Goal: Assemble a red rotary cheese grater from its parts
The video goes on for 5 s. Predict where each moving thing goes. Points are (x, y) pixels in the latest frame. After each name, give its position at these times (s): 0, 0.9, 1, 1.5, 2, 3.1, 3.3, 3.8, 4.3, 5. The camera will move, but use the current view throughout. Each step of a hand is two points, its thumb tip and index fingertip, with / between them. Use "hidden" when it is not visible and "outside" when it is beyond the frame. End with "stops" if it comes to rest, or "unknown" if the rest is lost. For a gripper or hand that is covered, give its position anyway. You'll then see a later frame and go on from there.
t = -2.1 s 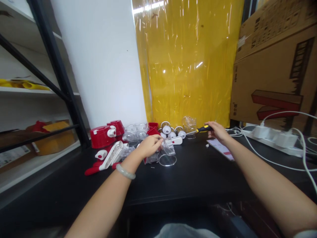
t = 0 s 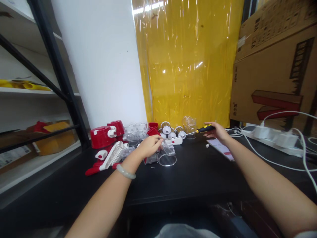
clear plastic grater housing: (167, 151) (167, 151) (166, 149) (166, 141) (166, 141) (166, 141) (167, 141) (166, 141) (166, 145) (166, 149)
left hand: (163, 140)/(163, 149) (169, 149)/(161, 150) (169, 149)/(161, 149) (169, 147)/(164, 140) (168, 147)/(164, 139) (169, 148)/(164, 140) (168, 149)/(164, 140) (168, 148)/(164, 140) (168, 149)/(164, 143) (168, 148)/(160, 149)

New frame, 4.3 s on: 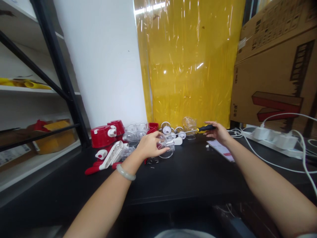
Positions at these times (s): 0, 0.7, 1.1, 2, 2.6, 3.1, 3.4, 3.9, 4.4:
left hand: (168, 149)/(164, 143) (168, 149)/(160, 149) stops

